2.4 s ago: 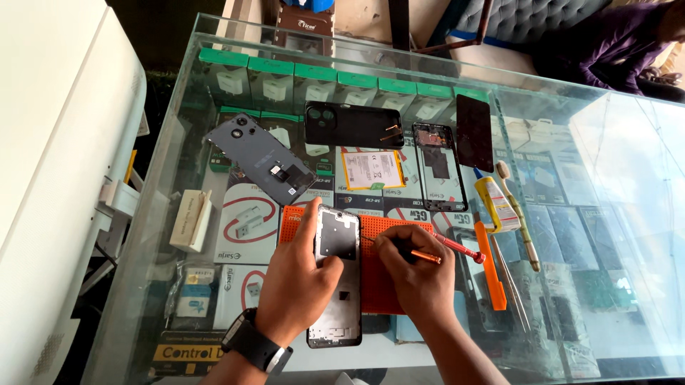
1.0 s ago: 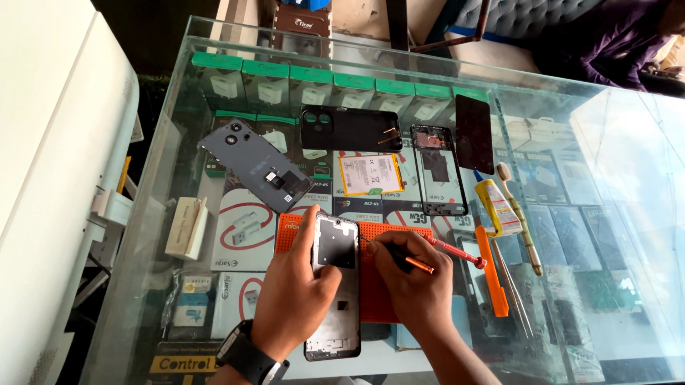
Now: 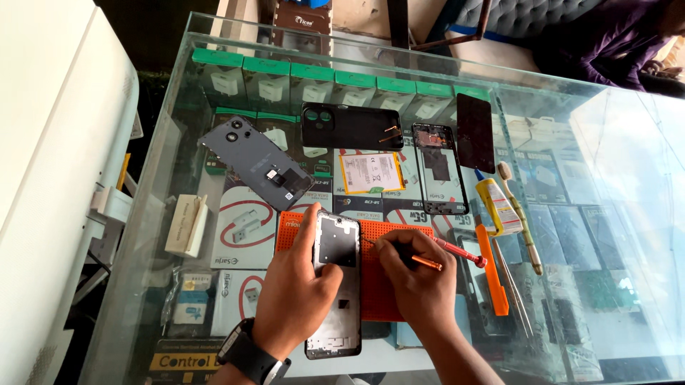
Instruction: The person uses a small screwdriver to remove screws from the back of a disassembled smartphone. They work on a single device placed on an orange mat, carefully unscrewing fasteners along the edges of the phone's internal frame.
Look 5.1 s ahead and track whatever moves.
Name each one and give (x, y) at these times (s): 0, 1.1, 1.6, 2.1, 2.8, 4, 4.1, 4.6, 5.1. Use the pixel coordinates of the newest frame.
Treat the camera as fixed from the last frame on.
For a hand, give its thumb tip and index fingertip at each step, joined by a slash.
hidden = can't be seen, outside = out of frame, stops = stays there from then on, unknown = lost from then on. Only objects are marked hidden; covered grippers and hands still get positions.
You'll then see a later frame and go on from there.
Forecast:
right hand: (384, 245)/(382, 247) (382, 243)/(380, 243) (379, 244)/(380, 244) (378, 245)/(381, 242) (382, 243)/(380, 241) (384, 242)/(380, 240) (383, 241)/(380, 240) (384, 242)/(379, 239) (388, 237)/(387, 227)

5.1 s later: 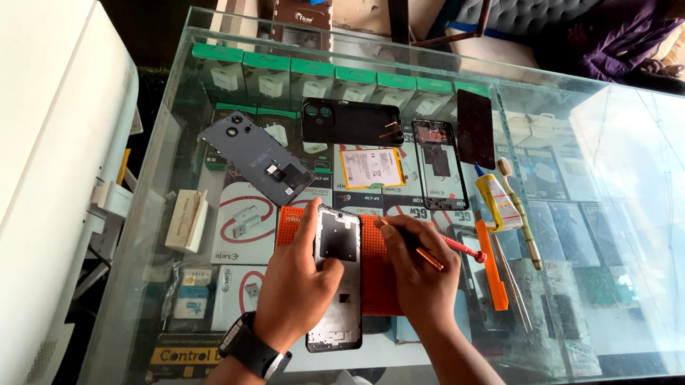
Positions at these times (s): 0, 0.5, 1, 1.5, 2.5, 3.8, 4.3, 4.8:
silver phone chassis with black patch: (336, 278) (339, 291) (330, 297) (336, 292) (316, 292) (320, 294) stops
black and copper precision screwdriver: (412, 243) (406, 242) (438, 245) (429, 246) (404, 299) stops
left hand: (327, 262)/(309, 192) (335, 283)/(333, 203) (319, 283)/(310, 210) (286, 258)/(295, 211) (336, 299)/(323, 226) (342, 306)/(333, 228) stops
right hand: (388, 231)/(387, 221) (378, 235)/(382, 227) (399, 235)/(409, 224) (405, 235)/(403, 229) (382, 293)/(388, 290) (380, 295)/(386, 290) (377, 285)/(387, 291) (378, 293)/(384, 289)

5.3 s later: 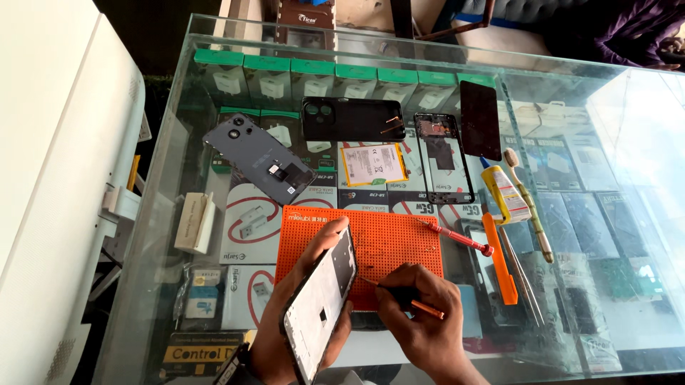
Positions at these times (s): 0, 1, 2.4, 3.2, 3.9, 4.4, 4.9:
silver phone chassis with black patch: (321, 299) (323, 298) (321, 298) (317, 296) (316, 295) (316, 294) (312, 287)

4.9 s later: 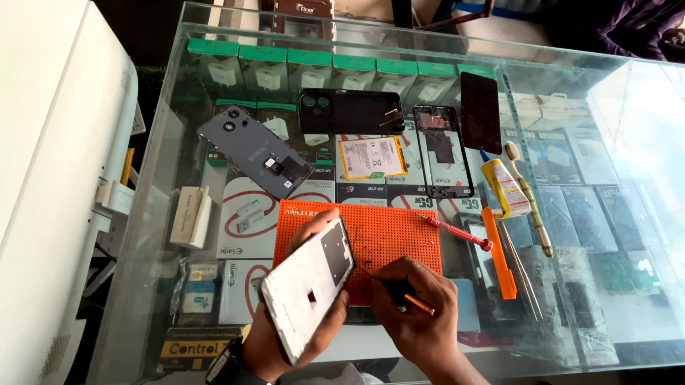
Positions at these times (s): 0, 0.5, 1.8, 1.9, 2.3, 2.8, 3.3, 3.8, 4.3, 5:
silver phone chassis with black patch: (309, 286) (304, 282) (298, 269) (298, 270) (299, 273) (298, 267) (299, 263) (299, 249) (299, 247) (298, 243)
left hand: (339, 296)/(323, 218) (335, 295)/(321, 218) (335, 289)/(313, 216) (335, 290)/(314, 217) (334, 292)/(316, 216) (335, 288)/(317, 216) (335, 286)/(316, 217) (334, 278)/(325, 219) stops

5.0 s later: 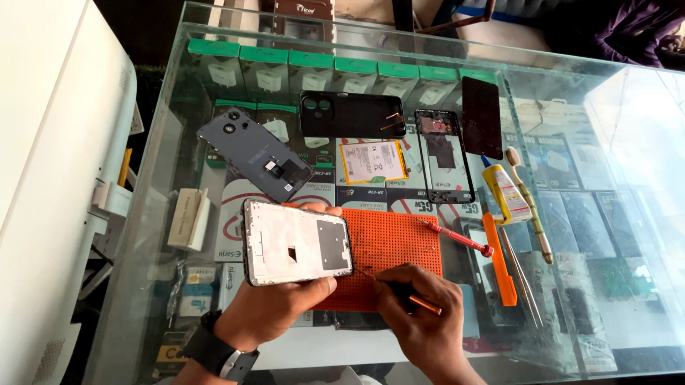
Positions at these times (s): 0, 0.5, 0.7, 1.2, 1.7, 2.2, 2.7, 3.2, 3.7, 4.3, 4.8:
silver phone chassis with black patch: (298, 243) (297, 244) (298, 244) (298, 243) (298, 243) (296, 242) (298, 241) (297, 240) (299, 241) (297, 248) (300, 276)
left hand: (330, 277)/(327, 219) (329, 279)/(328, 220) (329, 280)/(324, 218) (329, 279)/(333, 230) (330, 278)/(335, 227) (328, 280)/(325, 219) (330, 279)/(328, 223) (330, 278)/(328, 221) (331, 281)/(333, 228) (329, 283)/(328, 225) (326, 316)/(335, 264)

